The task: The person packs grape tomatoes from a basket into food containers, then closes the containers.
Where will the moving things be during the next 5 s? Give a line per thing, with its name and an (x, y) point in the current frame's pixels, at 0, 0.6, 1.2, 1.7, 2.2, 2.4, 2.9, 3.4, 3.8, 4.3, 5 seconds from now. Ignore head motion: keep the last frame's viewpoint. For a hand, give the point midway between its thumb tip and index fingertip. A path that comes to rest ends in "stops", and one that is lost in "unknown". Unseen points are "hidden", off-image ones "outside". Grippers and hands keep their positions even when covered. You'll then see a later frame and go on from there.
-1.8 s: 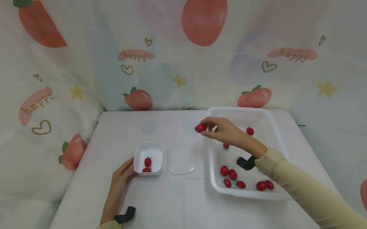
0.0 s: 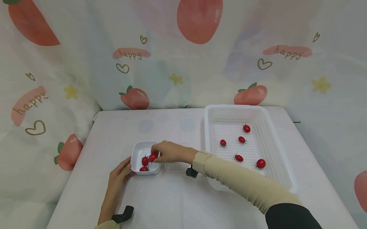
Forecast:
right hand: (160, 159) (160, 162) (160, 163) (160, 157) (162, 152) (167, 147) (188, 133) (211, 126) (222, 127) (229, 131) (232, 138)

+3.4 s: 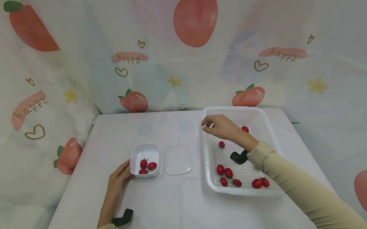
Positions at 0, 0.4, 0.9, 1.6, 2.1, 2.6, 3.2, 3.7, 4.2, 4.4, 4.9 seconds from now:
small red grape tomato: (240, 141) (240, 141) (240, 141) hidden hidden hidden hidden (246, 136) (243, 133) (240, 131) (230, 126)
right hand: (209, 128) (221, 129) (227, 133) (230, 139) (235, 139) (241, 140) (248, 134) (251, 140) (245, 136) (241, 135) (231, 129)

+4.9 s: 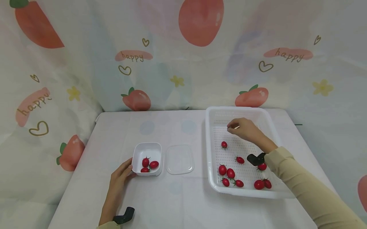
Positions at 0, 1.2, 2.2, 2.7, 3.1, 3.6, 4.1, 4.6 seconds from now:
small red grape tomato: (233, 126) (187, 127) (156, 150) hidden hidden hidden hidden hidden
right hand: (234, 129) (189, 131) (160, 153) (159, 157) (160, 159) stops

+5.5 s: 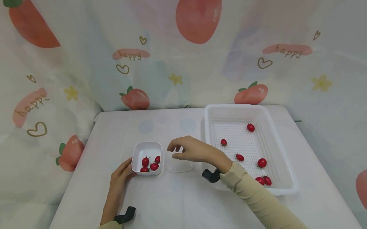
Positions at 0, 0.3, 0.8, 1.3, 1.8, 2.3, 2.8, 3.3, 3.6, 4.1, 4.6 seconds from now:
red grape tomato: (222, 167) (222, 167) (222, 167) (222, 167) (222, 167) (222, 167) (222, 160) (217, 152) (210, 149) (192, 148) (169, 150)
right hand: (177, 154) (191, 150) (216, 151) (226, 162) (226, 167) (226, 168) (226, 162) (222, 154) (215, 152) (197, 149) (175, 152)

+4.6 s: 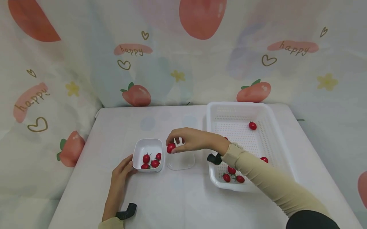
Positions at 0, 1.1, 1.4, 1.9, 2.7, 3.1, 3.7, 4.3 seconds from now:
red grape tomato: (171, 148) (142, 155) stops
right hand: (176, 149) (147, 156) (148, 157) (149, 157) (148, 153) (158, 153) (185, 148) (214, 155)

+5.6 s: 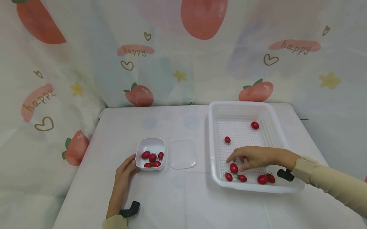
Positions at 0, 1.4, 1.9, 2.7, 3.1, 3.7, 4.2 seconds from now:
red grape tomato: (234, 168) (225, 159) (214, 152) (184, 146) (166, 146) (146, 150) (143, 156)
right hand: (239, 167) (230, 161) (218, 155) (189, 148) (173, 148) (152, 153) (150, 159)

